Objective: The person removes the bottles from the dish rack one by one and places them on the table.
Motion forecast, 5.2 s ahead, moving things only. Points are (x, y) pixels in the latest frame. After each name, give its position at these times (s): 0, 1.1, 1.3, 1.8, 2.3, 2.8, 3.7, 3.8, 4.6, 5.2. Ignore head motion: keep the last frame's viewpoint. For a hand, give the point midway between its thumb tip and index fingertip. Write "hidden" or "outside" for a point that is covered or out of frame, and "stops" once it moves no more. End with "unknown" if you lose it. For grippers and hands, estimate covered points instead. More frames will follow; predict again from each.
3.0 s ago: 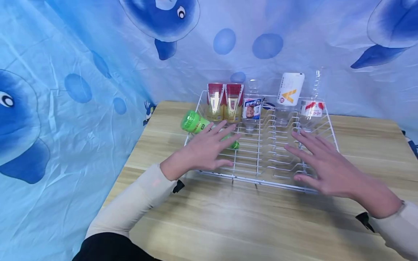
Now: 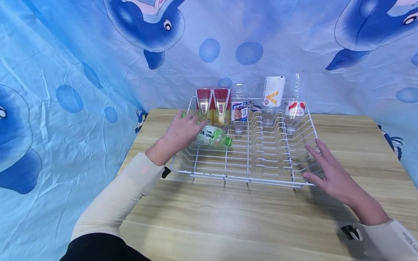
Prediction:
green plastic tea bottle: (205, 133) (216, 128) (220, 128) (227, 131) (233, 133) (240, 142) (240, 144) (241, 145) (253, 145) (259, 145)
left hand: (197, 131) (208, 128) (209, 129) (218, 133) (225, 135) (236, 143) (238, 144) (239, 144) (250, 146) (254, 147)

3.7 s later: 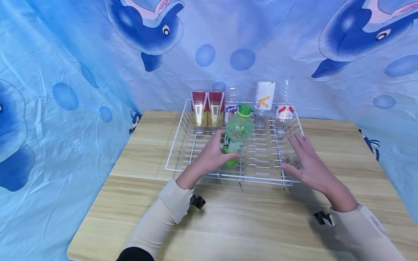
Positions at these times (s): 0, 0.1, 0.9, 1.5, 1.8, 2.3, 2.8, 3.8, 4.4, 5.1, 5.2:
green plastic tea bottle: (237, 136) (238, 137) (248, 137) (252, 138) (258, 137) (276, 132) (298, 127) (348, 126) (341, 134) (338, 139) (337, 139)
left hand: (232, 143) (233, 143) (244, 145) (247, 146) (246, 144) (225, 145) (205, 149) (188, 150) (186, 149) (181, 150) (181, 150)
right hand: (283, 150) (276, 149) (239, 156) (243, 155) (249, 150) (267, 147) (288, 144) (333, 137) (329, 144) (330, 148) (329, 148)

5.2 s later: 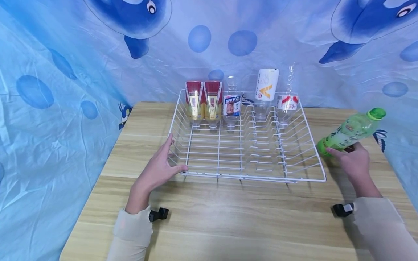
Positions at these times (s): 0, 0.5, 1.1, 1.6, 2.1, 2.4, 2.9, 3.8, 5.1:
green plastic tea bottle: (348, 133) (346, 135) (345, 136) (346, 135) (346, 137) (343, 142) stops
right hand: (336, 142) (334, 144) (334, 144) (333, 144) (336, 143) (368, 125) (371, 101) (332, 72) (289, 92)

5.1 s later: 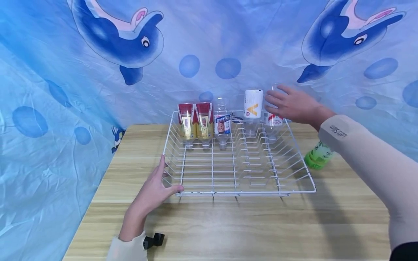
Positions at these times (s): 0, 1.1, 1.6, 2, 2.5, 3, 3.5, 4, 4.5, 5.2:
clear bottle with red and white label: (274, 117) (273, 115) (274, 116) (274, 115) (277, 112) (286, 106) (297, 105) (286, 115) (272, 124) (264, 114)
left hand: (167, 170) (167, 170) (168, 171) (169, 170) (168, 171) (168, 171) (168, 173) (168, 170) (194, 154) (243, 130)
right hand: (273, 108) (274, 107) (273, 108) (274, 106) (278, 103) (285, 97) (299, 95) (288, 107) (274, 121) (261, 126)

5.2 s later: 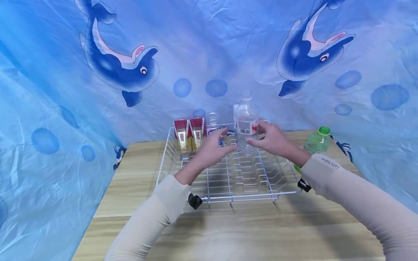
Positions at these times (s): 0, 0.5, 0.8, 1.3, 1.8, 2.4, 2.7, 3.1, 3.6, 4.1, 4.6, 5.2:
clear bottle with red and white label: (246, 123) (246, 124) (246, 126) (241, 131) (228, 127) (198, 123) (179, 124) (159, 122) (147, 123) (152, 132) (155, 137) (150, 141)
left hand: (229, 138) (242, 142) (241, 143) (236, 144) (223, 141) (195, 137) (178, 136) (158, 135) (146, 136) (147, 146) (149, 151) (151, 153)
right hand: (245, 133) (242, 136) (242, 138) (253, 146) (277, 164) (280, 168) (282, 167) (282, 168) (282, 168) (283, 168) (281, 168) (283, 171)

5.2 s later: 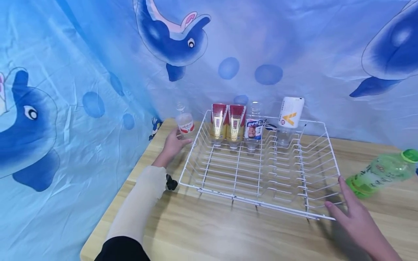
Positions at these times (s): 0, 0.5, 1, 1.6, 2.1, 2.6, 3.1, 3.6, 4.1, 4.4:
left hand: (183, 134) (180, 129) (174, 118) (188, 116) (205, 117) (218, 120) (242, 117) (251, 109) (281, 105) (287, 113)

